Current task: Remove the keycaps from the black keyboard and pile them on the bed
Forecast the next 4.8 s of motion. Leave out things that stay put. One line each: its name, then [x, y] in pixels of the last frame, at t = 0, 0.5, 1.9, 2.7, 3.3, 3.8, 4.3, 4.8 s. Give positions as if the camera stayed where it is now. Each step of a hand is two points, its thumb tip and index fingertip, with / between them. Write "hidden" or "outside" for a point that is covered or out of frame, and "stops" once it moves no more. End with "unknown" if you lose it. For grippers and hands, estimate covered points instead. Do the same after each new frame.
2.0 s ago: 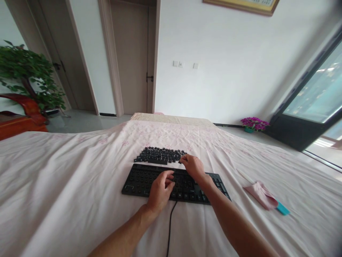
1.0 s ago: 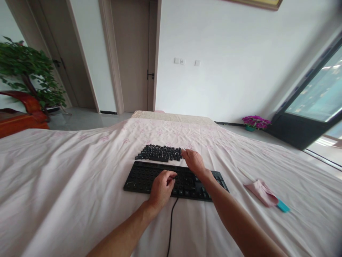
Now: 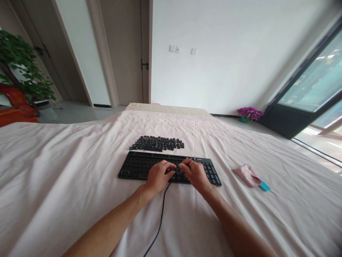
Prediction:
metal wire keycap puller: [191, 161] [191, 168] [193, 167] [184, 162] hidden hidden hidden hidden
wide black keycap: hidden hidden [187, 171] [180, 165] [183, 149] [182, 149] [178, 150] [178, 150]
left hand: [173, 172]/[176, 169] [186, 172]/[183, 175] [182, 176]/[185, 168] [179, 166]/[180, 166] [135, 155]/[139, 153] [132, 155]/[134, 153] [131, 156]/[133, 153] [132, 159]/[134, 156]
right hand: [181, 164]/[182, 169] [186, 166]/[185, 175] [197, 159]/[192, 170] [185, 169]/[184, 169] [184, 149]/[184, 150] [183, 149]/[183, 150] [199, 149]/[201, 151] [209, 157]/[213, 163]

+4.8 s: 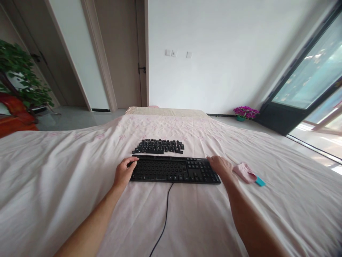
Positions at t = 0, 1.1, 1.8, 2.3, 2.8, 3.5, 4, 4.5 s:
metal wire keycap puller: hidden [174, 169] [172, 165] [177, 167] [170, 182] [173, 171] [177, 163] [182, 165]
left hand: [136, 162]/[138, 159] [161, 168]/[166, 168] [170, 175]/[168, 174] [172, 175]/[170, 175] [169, 177]/[169, 177] [169, 180]/[168, 173] [170, 179]/[170, 174] [172, 176]/[170, 177]
right hand: [208, 157]/[212, 162] [173, 163]/[174, 166] [162, 169]/[168, 172] [167, 168]/[170, 173] [162, 176]/[167, 180] [173, 161]/[171, 165] [170, 165]/[172, 169] [172, 166]/[172, 170]

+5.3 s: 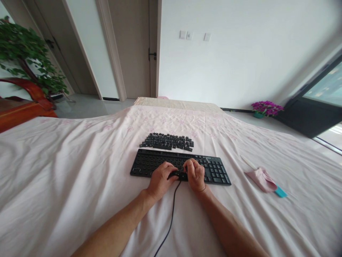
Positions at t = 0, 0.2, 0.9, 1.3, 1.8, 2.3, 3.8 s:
metal wire keycap puller: [188, 166] [190, 166] [183, 163] [176, 164] [181, 155] [180, 143] [190, 170]
black keycap: hidden [182, 172] [177, 167] [172, 164] [178, 160] [177, 148] [175, 150]
left hand: [176, 177]/[178, 171] [175, 176]/[177, 171] [171, 168]/[171, 162] [170, 167]/[168, 158] [169, 166]/[168, 158] [169, 169]/[174, 167] [175, 175]/[179, 171]
right hand: [189, 161]/[185, 169] [192, 161]/[186, 169] [187, 161]/[181, 161] [176, 165]/[175, 166] [179, 160]/[180, 161] [178, 148]/[178, 149] [190, 160]/[188, 166]

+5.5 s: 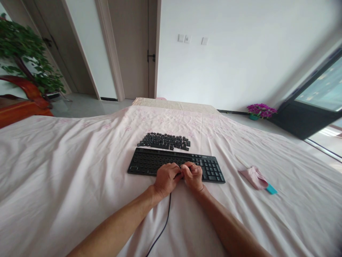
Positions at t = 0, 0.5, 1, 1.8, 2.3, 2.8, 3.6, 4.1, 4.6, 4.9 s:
metal wire keycap puller: [190, 167] [190, 167] [191, 167] [180, 159] [181, 143] [181, 143] [181, 144] [191, 159] [191, 170] [192, 169]
black keycap: hidden hidden [184, 171] [175, 162] [178, 147] stops
left hand: [182, 173]/[182, 174] [180, 176]/[183, 169] [178, 169]/[179, 169] [174, 164]/[174, 162] [172, 166]/[175, 163] [172, 166]/[175, 163] [172, 166]/[176, 163] [172, 168]/[176, 165] [175, 169]/[179, 168] [175, 171]/[179, 168]
right hand: [182, 165]/[183, 173] [193, 160]/[188, 171] [199, 158]/[188, 165] [179, 165]/[179, 167] [180, 147]/[180, 147] [179, 148]/[179, 148] [179, 146]/[179, 148] [188, 149]/[185, 155] [186, 163]/[189, 170] [180, 170]/[184, 175]

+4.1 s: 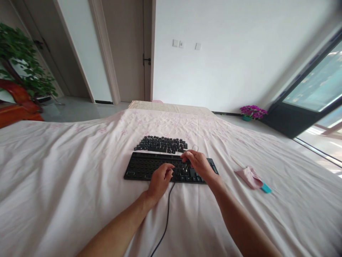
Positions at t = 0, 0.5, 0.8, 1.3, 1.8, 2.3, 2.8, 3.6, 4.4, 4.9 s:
metal wire keycap puller: [189, 161] [188, 173] [190, 172] [189, 181] [192, 176] [192, 171] [189, 169] [185, 165] [184, 146] [182, 147]
black keycap: hidden hidden hidden hidden hidden hidden hidden [181, 168] [182, 151] [179, 151]
left hand: [170, 171]/[173, 168] [173, 173]/[177, 171] [173, 174]/[177, 172] [173, 176]/[177, 175] [173, 176]/[177, 175] [182, 180]/[182, 176] [187, 176]/[186, 178] [178, 174]/[180, 164] [174, 173]/[178, 161] [174, 173]/[179, 162]
right hand: [185, 152]/[182, 158] [184, 166]/[187, 173] [178, 173]/[182, 178] [176, 179]/[182, 183] [178, 175]/[183, 180] [182, 170]/[184, 178] unknown

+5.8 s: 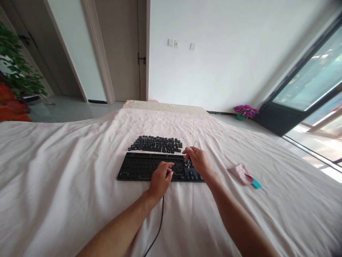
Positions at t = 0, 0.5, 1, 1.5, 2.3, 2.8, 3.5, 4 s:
metal wire keycap puller: [189, 158] [189, 171] [189, 169] [190, 168] [192, 166] [191, 168] [185, 159] [188, 157]
black keycap: hidden hidden hidden hidden hidden [185, 176] [180, 165] [185, 160]
left hand: [170, 173]/[174, 166] [172, 175]/[177, 170] [174, 176]/[178, 173] [178, 179]/[180, 172] [184, 179]/[185, 174] [181, 181]/[182, 177] [177, 166]/[178, 166] [174, 166]/[175, 162]
right hand: [187, 148]/[184, 154] [184, 166]/[185, 173] [177, 170]/[180, 177] [180, 166]/[181, 173] [194, 159]/[189, 172] [192, 162]/[187, 174] [183, 163]/[184, 167] [186, 159]/[185, 159]

